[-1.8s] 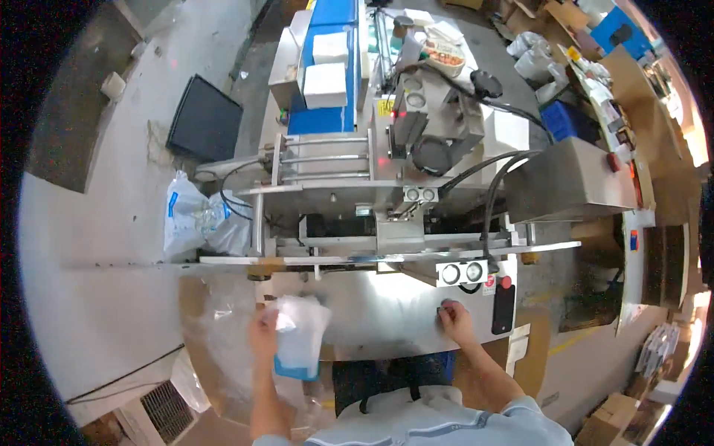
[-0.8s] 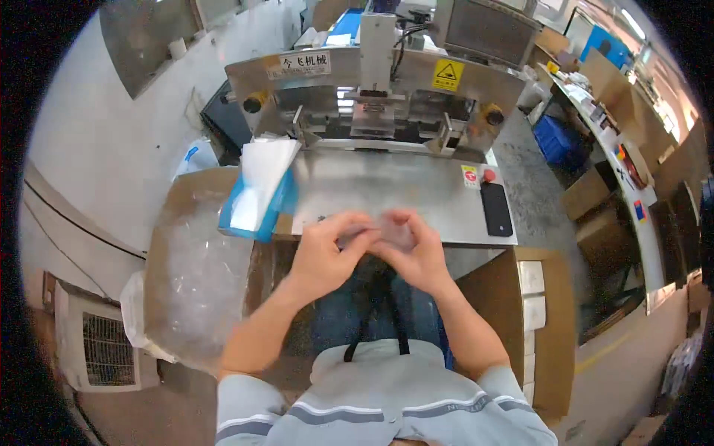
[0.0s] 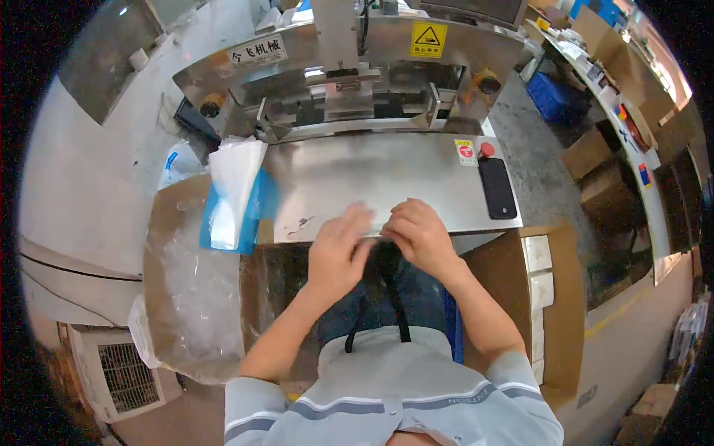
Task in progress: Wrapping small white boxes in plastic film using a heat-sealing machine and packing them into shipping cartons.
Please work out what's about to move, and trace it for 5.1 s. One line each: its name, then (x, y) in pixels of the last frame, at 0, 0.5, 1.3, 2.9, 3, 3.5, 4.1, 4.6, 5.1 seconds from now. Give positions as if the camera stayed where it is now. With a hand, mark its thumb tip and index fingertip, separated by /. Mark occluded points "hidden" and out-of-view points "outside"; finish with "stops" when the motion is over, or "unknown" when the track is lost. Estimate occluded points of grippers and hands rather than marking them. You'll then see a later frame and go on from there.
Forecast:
clear plastic bag: (376, 233) (368, 217) (350, 187) (346, 177) (348, 173) (351, 172) (348, 158) (360, 150) (344, 152)
left hand: (373, 241)/(367, 216) (343, 201)/(338, 200) (335, 155)/(329, 140) (334, 150)/(330, 150) (334, 148)/(332, 146) (326, 142)/(324, 141) (347, 114)/(334, 119) (360, 121)/(349, 113) (379, 199)/(356, 174)
right hand: (395, 232)/(398, 226) (398, 204)/(403, 202) (378, 123)/(385, 125) (383, 156)/(382, 154) (383, 147)/(382, 146) (379, 138)/(380, 138) (375, 117)/(382, 117) (384, 122)/(389, 117) (359, 129)/(357, 110)

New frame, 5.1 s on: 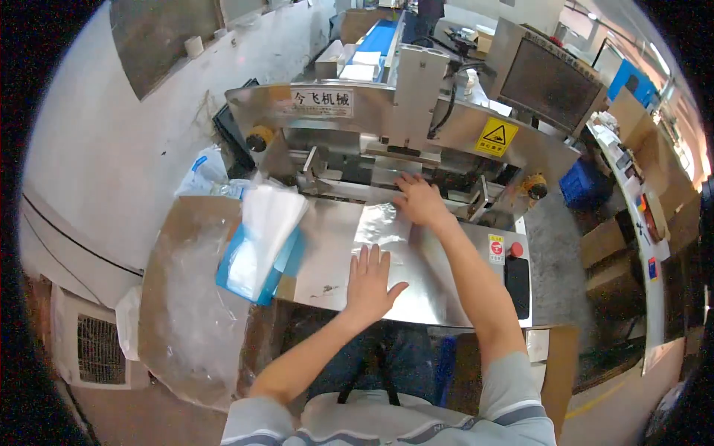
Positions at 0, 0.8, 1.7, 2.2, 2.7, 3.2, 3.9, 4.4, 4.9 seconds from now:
white rectangular box with gold logo: hidden hidden (393, 220) (391, 217) (394, 272) (457, 326) (535, 416) (522, 406) hidden
left hand: (406, 282)/(389, 252) (406, 288)/(391, 263) (351, 264)/(336, 245) (378, 204)/(368, 209) (385, 271)/(368, 240) (423, 225)/(417, 209) (344, 220)/(346, 212) (152, 225)/(151, 217) (214, 229)/(218, 215)
right hand: (401, 204)/(402, 183) (398, 187)/(410, 161) (426, 222)/(432, 208) (409, 222)/(417, 215) (431, 276)/(446, 244) (477, 339)/(497, 301) (544, 418)/(559, 404) (528, 414)/(540, 415) (519, 406)/(524, 407)

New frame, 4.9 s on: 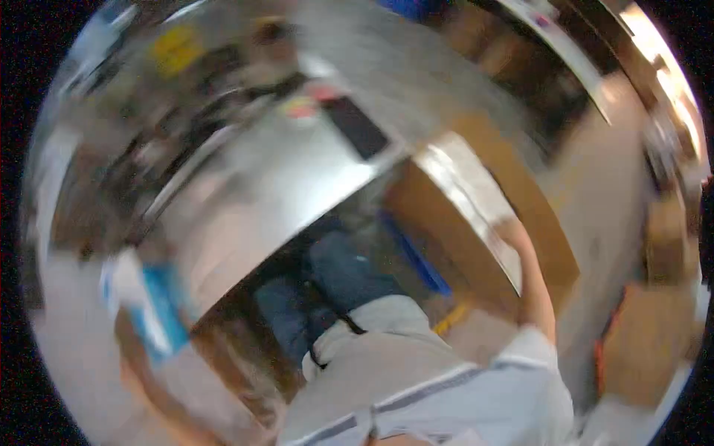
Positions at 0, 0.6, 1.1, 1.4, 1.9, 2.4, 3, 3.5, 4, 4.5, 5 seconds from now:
clear plastic bag: hidden (140, 305) (190, 297) (264, 343) (272, 306) (264, 313) (260, 306) (253, 293) (199, 208) (189, 199) (191, 204)
left hand: (132, 340)/(123, 329) (127, 301)/(125, 301) (187, 315)/(183, 302) (247, 329)/(248, 328) (269, 315)/(260, 301) (269, 362)/(256, 359) (236, 327)/(226, 321) (220, 297)/(214, 292) (165, 166)/(166, 180) (203, 211)/(186, 202) (240, 234)/(210, 226)
right hand: (484, 226)/(490, 222) (408, 189)/(405, 170) (229, 286)/(194, 251) (247, 318)/(245, 313) (285, 295)/(285, 288) (300, 288)/(301, 281) (294, 275)/(297, 269) (267, 246)/(269, 242) (203, 143)/(211, 146) (187, 177)/(177, 156) (187, 175)/(178, 157)

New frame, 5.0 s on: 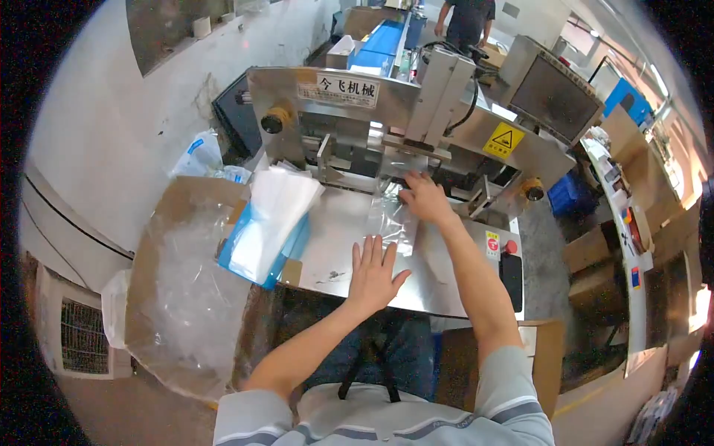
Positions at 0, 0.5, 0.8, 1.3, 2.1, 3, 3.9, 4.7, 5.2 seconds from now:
clear plastic bag: (393, 214) (395, 211) (400, 200) hidden hidden hidden hidden hidden hidden
white rectangular box with gold logo: hidden hidden (398, 209) (398, 209) (402, 225) (496, 347) hidden hidden hidden
clear plastic bag: hidden hidden hidden hidden hidden hidden hidden (354, 225) (395, 324)
left hand: (410, 271)/(395, 244) (404, 268)/(382, 237) (388, 261)/(359, 232) (366, 223)/(355, 210) (387, 235)/(386, 210) (440, 269)/(438, 272) (195, 205)/(192, 196) (343, 243)/(344, 232) (383, 312)/(379, 304)
right hand: (406, 193)/(409, 175) (410, 173)/(416, 168) (412, 169)/(419, 165) (438, 230)/(439, 219) (419, 230)/(433, 210) (491, 364)/(513, 324) (531, 368)/(535, 362) (463, 306)/(486, 273) (423, 314)/(428, 310)

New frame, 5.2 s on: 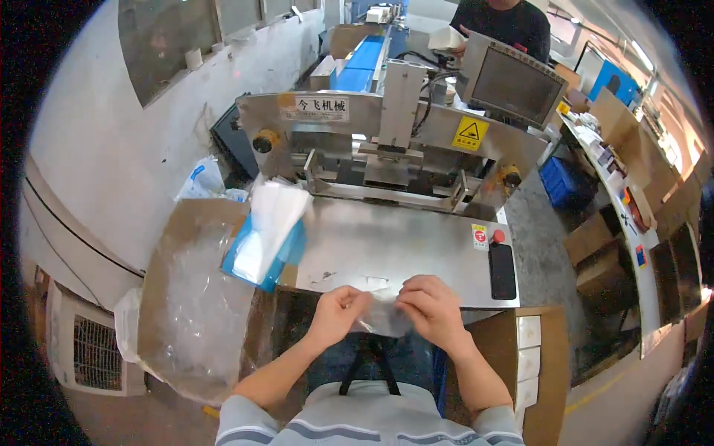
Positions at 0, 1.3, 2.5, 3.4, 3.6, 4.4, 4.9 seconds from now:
clear plastic bag: (383, 313) (378, 235) (378, 216) (385, 204) hidden hidden hidden
white rectangular box with gold logo: hidden hidden hidden (382, 212) (382, 212) (380, 211) (397, 269)
left hand: (372, 304)/(370, 299) (374, 200)/(364, 207) (400, 272)/(383, 246) (375, 260)/(347, 237) (355, 259)/(337, 240) (367, 195)/(367, 204) (364, 216)/(365, 218)
right hand: (406, 301)/(410, 296) (408, 212)/(411, 213) (397, 198)/(399, 180) (396, 177)/(402, 169) (416, 196)/(417, 186) (395, 209)/(407, 204) (413, 285)/(430, 245)

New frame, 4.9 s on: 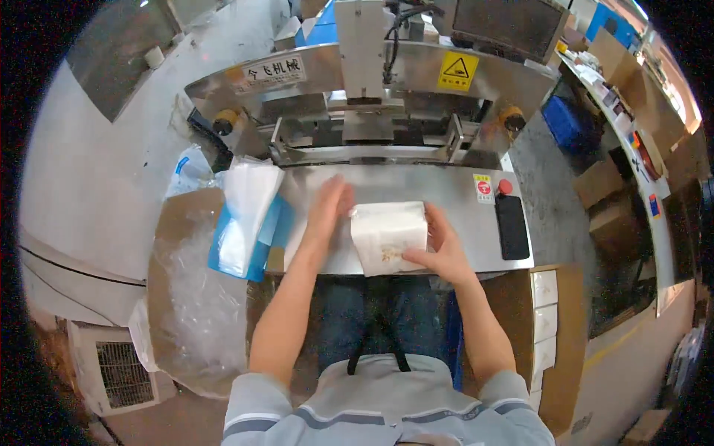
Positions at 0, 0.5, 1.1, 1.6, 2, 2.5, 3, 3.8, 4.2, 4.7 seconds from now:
white rectangular box with gold logo: (389, 236) (485, 277) (568, 334) (544, 383) (537, 385) (537, 368) hidden hidden hidden hidden
clear plastic bag: hidden hidden hidden hidden hidden hidden (242, 198) (370, 292) (377, 289) (381, 299)
left hand: (344, 181)/(349, 182) (392, 166)/(379, 167) (339, 181)/(340, 174) (176, 215)/(178, 215) (188, 247)/(186, 242) (260, 256)/(264, 239) (236, 193)/(231, 192) (354, 287)/(356, 285) (379, 298)/(383, 276) (353, 291)/(348, 289)
right hand: (408, 254)/(425, 204) (496, 306)/(520, 267) (571, 354)/(593, 336) (552, 381)/(556, 379) (546, 383)/(550, 392) (532, 386)/(529, 391) (555, 317)/(561, 307) (384, 267)/(388, 256) (392, 293)/(396, 287) (426, 288)/(426, 285)

